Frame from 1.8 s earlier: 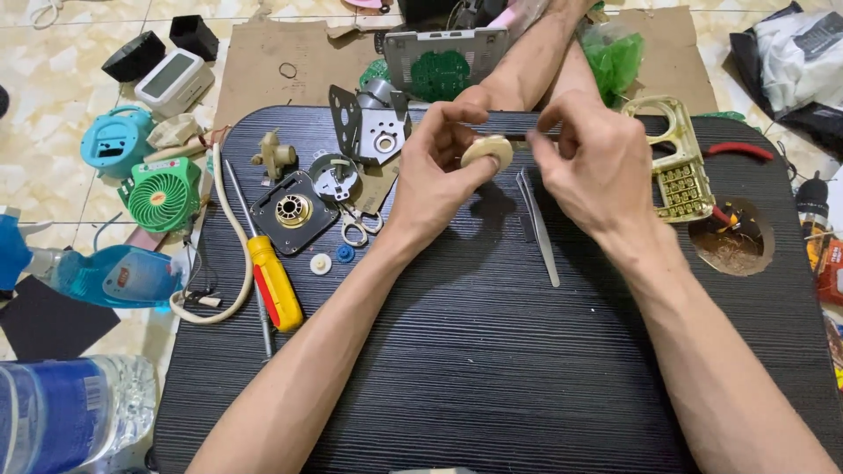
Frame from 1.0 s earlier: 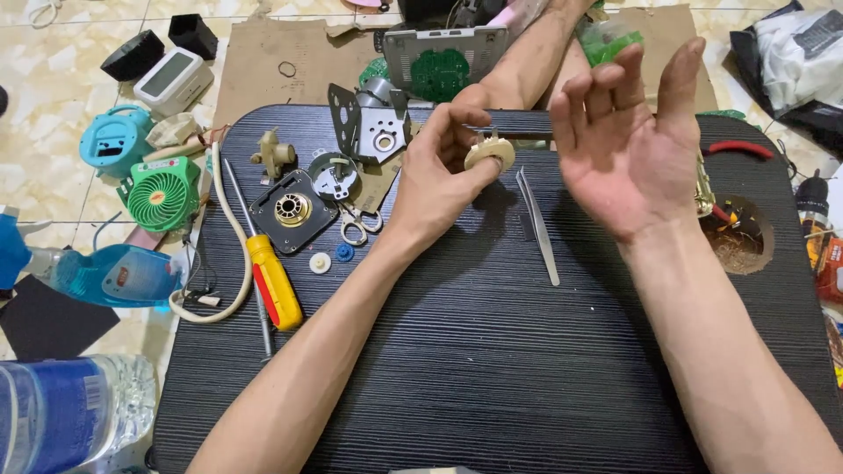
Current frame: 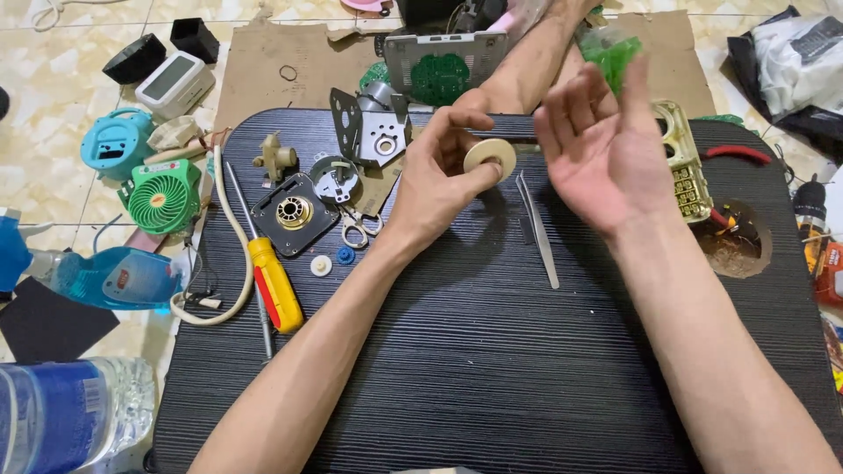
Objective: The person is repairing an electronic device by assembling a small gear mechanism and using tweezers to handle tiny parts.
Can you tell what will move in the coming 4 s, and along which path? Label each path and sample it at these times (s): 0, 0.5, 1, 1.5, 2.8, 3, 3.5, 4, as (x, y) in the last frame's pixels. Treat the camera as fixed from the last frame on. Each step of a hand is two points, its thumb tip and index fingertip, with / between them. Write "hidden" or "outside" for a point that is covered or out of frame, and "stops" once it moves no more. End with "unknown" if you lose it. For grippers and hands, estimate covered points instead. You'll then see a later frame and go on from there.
left hand: (493, 172)/(490, 129) (489, 166)/(483, 120) (493, 168)/(491, 128) (492, 161)/(483, 120) (489, 162)/(481, 124) (487, 160)/(481, 123) (481, 156)/(471, 117) (493, 169)/(491, 131)
right hand: (649, 60)/(599, 76) (520, 171)/(520, 140) (641, 58)/(608, 65) (540, 131)/(548, 125) (690, 44)/(640, 62) (705, 41)/(659, 59) (536, 153)/(541, 134) (626, 53)/(589, 69)

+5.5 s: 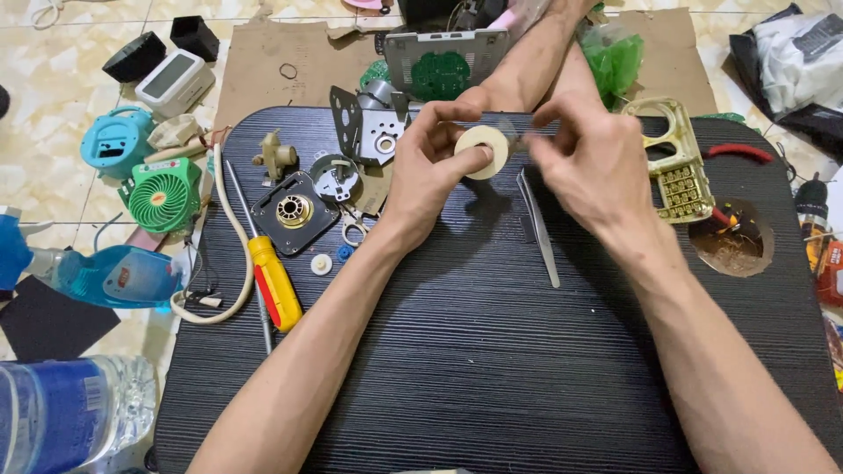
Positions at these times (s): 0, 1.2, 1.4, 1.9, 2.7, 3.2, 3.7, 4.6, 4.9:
cream plastic coil spool: (481, 151) (485, 166) (480, 166) (470, 158) (466, 155) (484, 171) (477, 152) (486, 166) (477, 147)
left hand: (485, 158)/(478, 117) (496, 171)/(485, 133) (493, 171)/(483, 135) (480, 159)/(467, 122) (476, 153)/(462, 117) (495, 178)/(485, 137) (483, 155)/(475, 131) (486, 169)/(502, 153) (475, 151)/(485, 133)
right hand: (536, 141)/(538, 129) (560, 102)/(565, 102) (620, 89)/(584, 87) (518, 169)/(517, 142) (511, 174)/(517, 120) (559, 91)/(551, 94) (554, 115)/(547, 102) (513, 159)/(477, 90) (537, 163)/(499, 99)

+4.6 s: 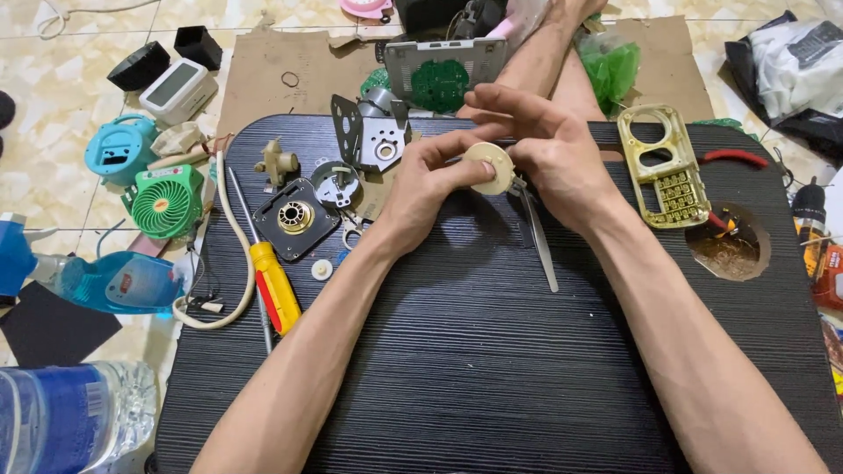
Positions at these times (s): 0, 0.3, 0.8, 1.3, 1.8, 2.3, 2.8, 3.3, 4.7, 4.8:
cream plastic coil spool: (487, 167) (478, 148) (473, 150) (471, 152) (482, 148) (492, 153) (511, 146) (509, 153) (512, 159) (512, 162)
metal tweezers: (539, 236) (539, 236) (539, 236) (522, 248) stops
left hand: (488, 171)/(504, 154) (476, 152)/(487, 134) (476, 149)/(482, 120) (470, 155)/(477, 130) (481, 149)/(483, 132) (495, 155)/(495, 144) (498, 159)/(486, 136) (501, 163)/(490, 138) (508, 175)/(500, 155) (505, 173)/(500, 156)
right hand: (515, 160)/(479, 91) (539, 164)/(501, 101) (521, 105)/(512, 53) (537, 155)/(535, 152) (543, 142)/(537, 137) (506, 164)/(512, 145) (528, 147)/(530, 134) (533, 149)/(529, 139) (573, 118)/(562, 127) (574, 122)/(562, 128)

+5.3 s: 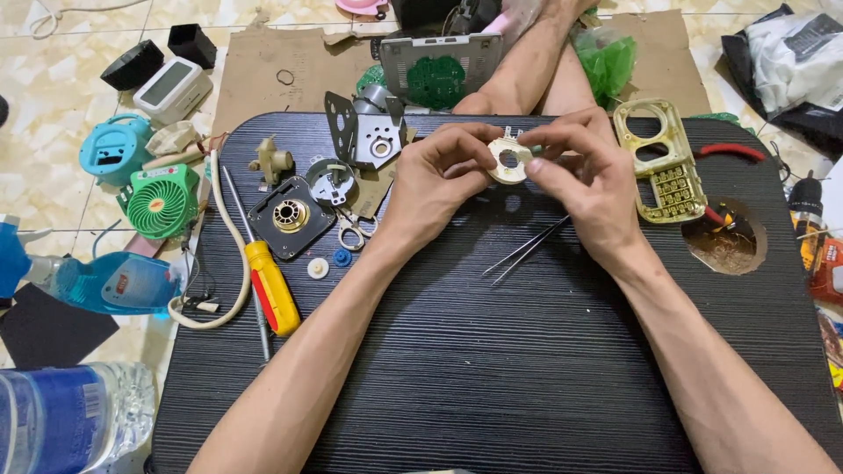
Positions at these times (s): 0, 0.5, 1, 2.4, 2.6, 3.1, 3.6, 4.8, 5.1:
cream plastic coil spool: (508, 159) (507, 157) (501, 157) (488, 161) (487, 165) (476, 157) (488, 164) (484, 162) (479, 162)
left hand: (498, 173)/(497, 160) (497, 172)/(496, 159) (501, 168)/(494, 145) (496, 171)/(484, 129) (496, 180)/(490, 135) (486, 169)/(472, 131) (498, 178)/(489, 137) (495, 172)/(483, 131) (490, 174)/(478, 134)
right hand: (521, 164)/(521, 138) (551, 136)/(543, 142) (565, 121)/(551, 131) (636, 77)/(624, 132) (647, 76)/(633, 67) (529, 168)/(519, 179) (572, 88)/(543, 80) (632, 55)/(581, 100) (549, 109)/(523, 141)

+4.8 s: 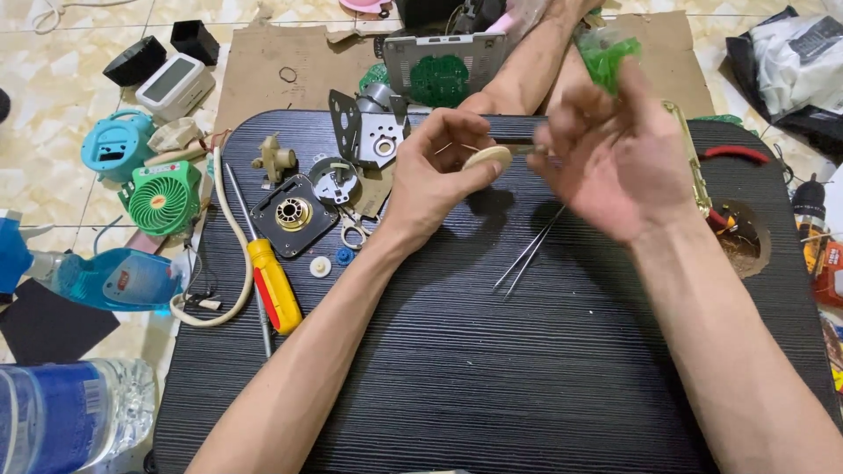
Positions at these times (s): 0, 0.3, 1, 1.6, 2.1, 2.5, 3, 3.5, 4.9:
left hand: (498, 171)/(486, 131) (494, 173)/(482, 133) (495, 176)/(480, 121) (496, 180)/(473, 99) (498, 185)/(479, 101) (505, 189)/(491, 109) (503, 191)/(490, 112) (497, 183)/(478, 108) (498, 179)/(470, 110)
right hand: (637, 54)/(586, 99) (553, 109)/(526, 141) (545, 113)/(528, 131) (652, 47)/(552, 41) (617, 66)/(567, 121) (703, 24)/(609, 4) (620, 68)/(570, 130) (548, 116)/(554, 198) (598, 95)/(556, 175)

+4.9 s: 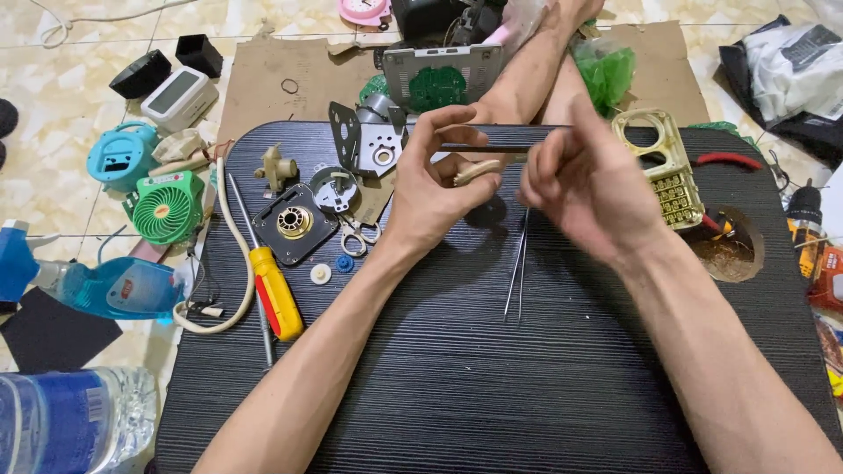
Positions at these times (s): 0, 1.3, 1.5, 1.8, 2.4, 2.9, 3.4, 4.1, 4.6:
cream plastic coil spool: (478, 171) (480, 167) (481, 169) (476, 166) (475, 182) (478, 191) (477, 186) (474, 180) (467, 171)
left hand: (495, 178)/(467, 109) (496, 179)/(468, 107) (500, 181)/(472, 107) (494, 171)/(463, 101) (521, 182)/(518, 151) (514, 175)/(515, 164) (505, 163)/(506, 160) (503, 165)/(496, 146) (507, 162)/(491, 120)
right hand: (594, 94)/(552, 174) (609, 72)/(540, 141) (619, 57)/(523, 63) (551, 95)/(529, 168) (537, 120)/(518, 161) (529, 129)/(523, 159) (526, 132)/(521, 136) (552, 113)/(508, 101) (532, 131)/(516, 127)

